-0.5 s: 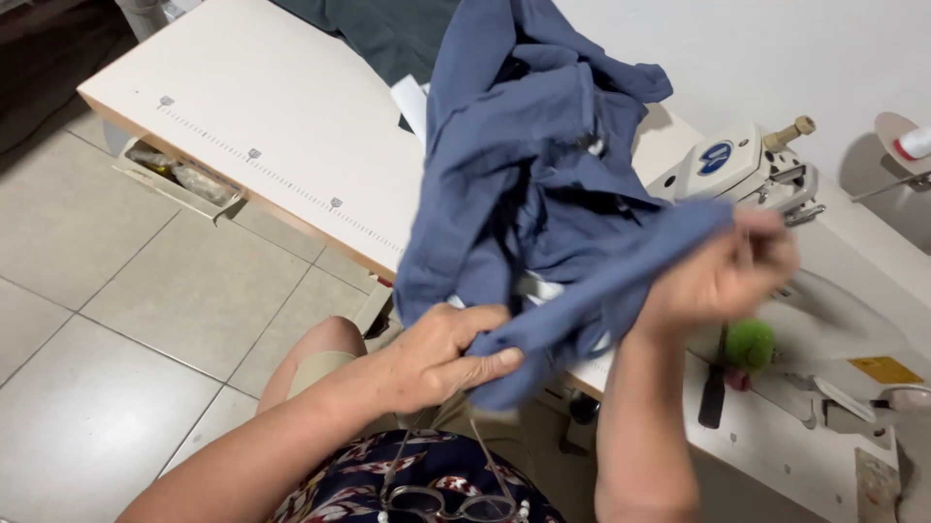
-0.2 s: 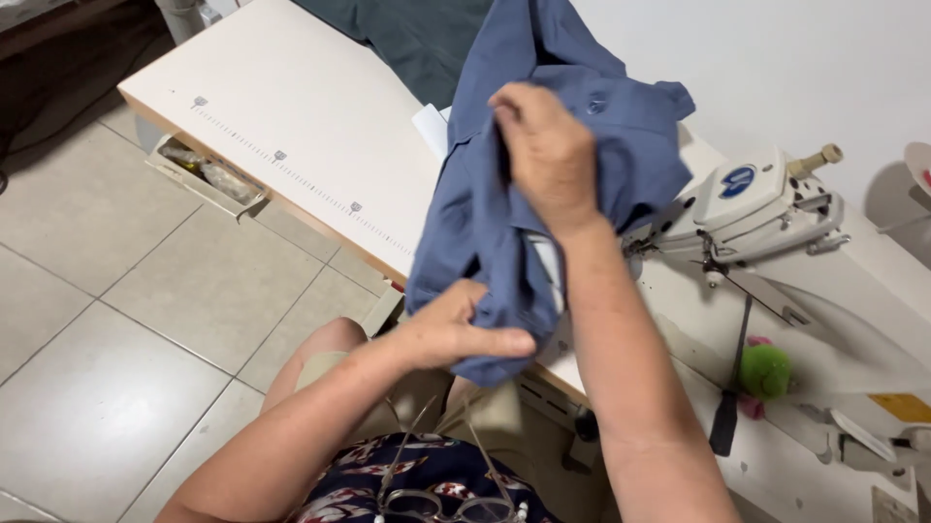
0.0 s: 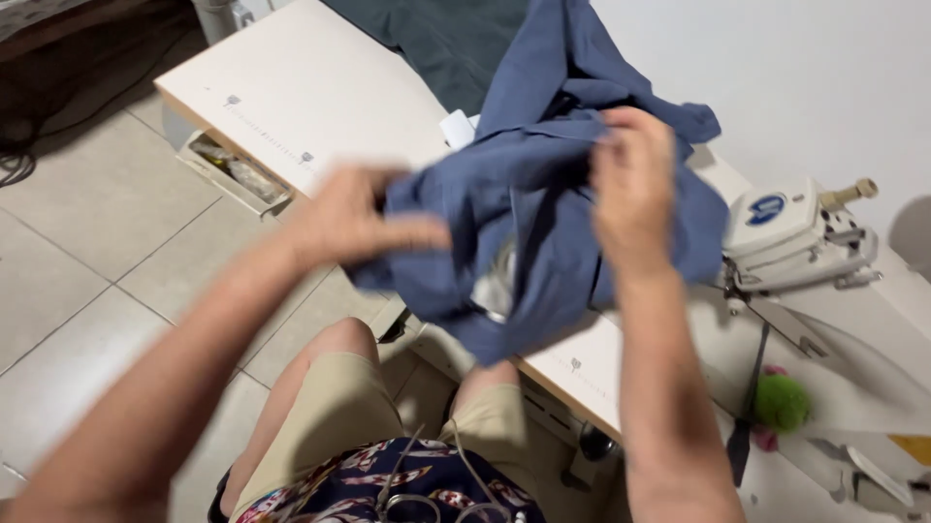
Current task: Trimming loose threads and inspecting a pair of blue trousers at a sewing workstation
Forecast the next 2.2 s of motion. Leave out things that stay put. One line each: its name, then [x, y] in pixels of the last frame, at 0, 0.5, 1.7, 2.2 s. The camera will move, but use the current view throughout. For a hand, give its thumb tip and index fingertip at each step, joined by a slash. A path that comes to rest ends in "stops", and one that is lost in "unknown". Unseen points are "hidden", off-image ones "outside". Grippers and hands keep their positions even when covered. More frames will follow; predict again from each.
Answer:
blue trousers: [545, 203] [544, 256] [493, 253] [474, 213]
left hand: [462, 237]/[427, 217] [658, 367]/[720, 303] unknown
right hand: [601, 146]/[597, 142] [543, 424]/[544, 398] [585, 373]/[605, 423] [583, 270]/[627, 262]

